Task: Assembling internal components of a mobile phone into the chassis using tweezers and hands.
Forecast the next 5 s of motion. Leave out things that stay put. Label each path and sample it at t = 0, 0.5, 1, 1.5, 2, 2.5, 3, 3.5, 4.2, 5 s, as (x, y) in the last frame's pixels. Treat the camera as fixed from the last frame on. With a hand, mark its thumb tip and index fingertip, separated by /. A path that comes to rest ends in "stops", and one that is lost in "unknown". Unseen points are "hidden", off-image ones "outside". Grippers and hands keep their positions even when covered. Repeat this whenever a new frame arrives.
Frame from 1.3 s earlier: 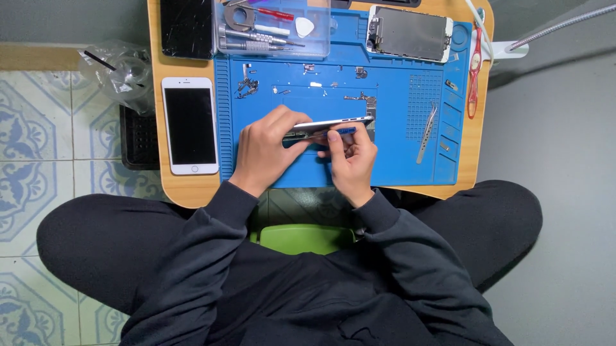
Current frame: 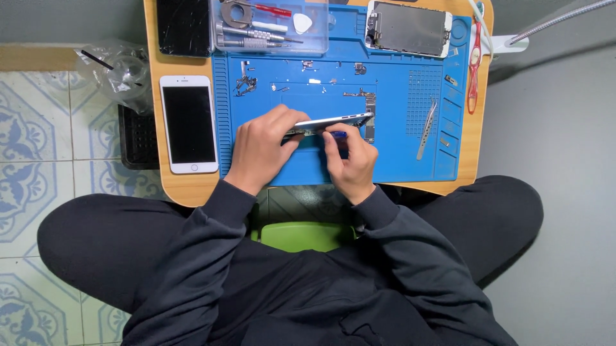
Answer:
blue-handled screwdriver: (338, 136) (334, 138) (331, 137) (323, 134) hidden hidden hidden hidden hidden hidden
right hand: (329, 132)/(329, 129) (323, 134)/(323, 130) (320, 135)/(321, 131) (313, 132)/(314, 127) (310, 130)/(313, 119) (311, 127)/(310, 125) (310, 130)/(307, 128) (318, 128)/(315, 125) (312, 135)/(305, 128) (308, 144)/(301, 139)

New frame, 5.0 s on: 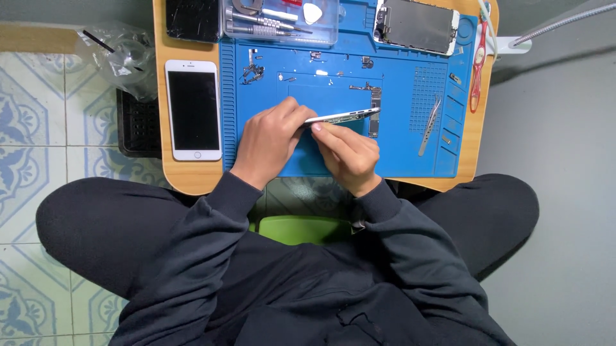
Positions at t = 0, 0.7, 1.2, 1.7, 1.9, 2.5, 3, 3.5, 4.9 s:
silver phone chassis: (330, 119) (331, 120) (329, 117) (328, 111) (328, 112) (330, 110) (346, 98) (356, 117) (321, 124)
blue-handled screwdriver: hidden hidden hidden hidden hidden hidden (377, 161) (375, 179) hidden
left hand: (302, 122)/(310, 121) (301, 123)/(310, 123) (299, 125)/(310, 118) (299, 127)/(311, 105) (298, 127)/(310, 106) (299, 128)/(309, 108) (332, 127)/(325, 113) (354, 151)/(344, 141) (320, 101)/(316, 104)
right hand: (315, 134)/(309, 129) (327, 125)/(328, 123) (334, 121)/(337, 117) (334, 141)/(324, 127) (329, 145)/(318, 128) (341, 145)/(338, 136) (358, 148)/(357, 140) (358, 164)/(357, 168) (462, 63)/(449, 50)

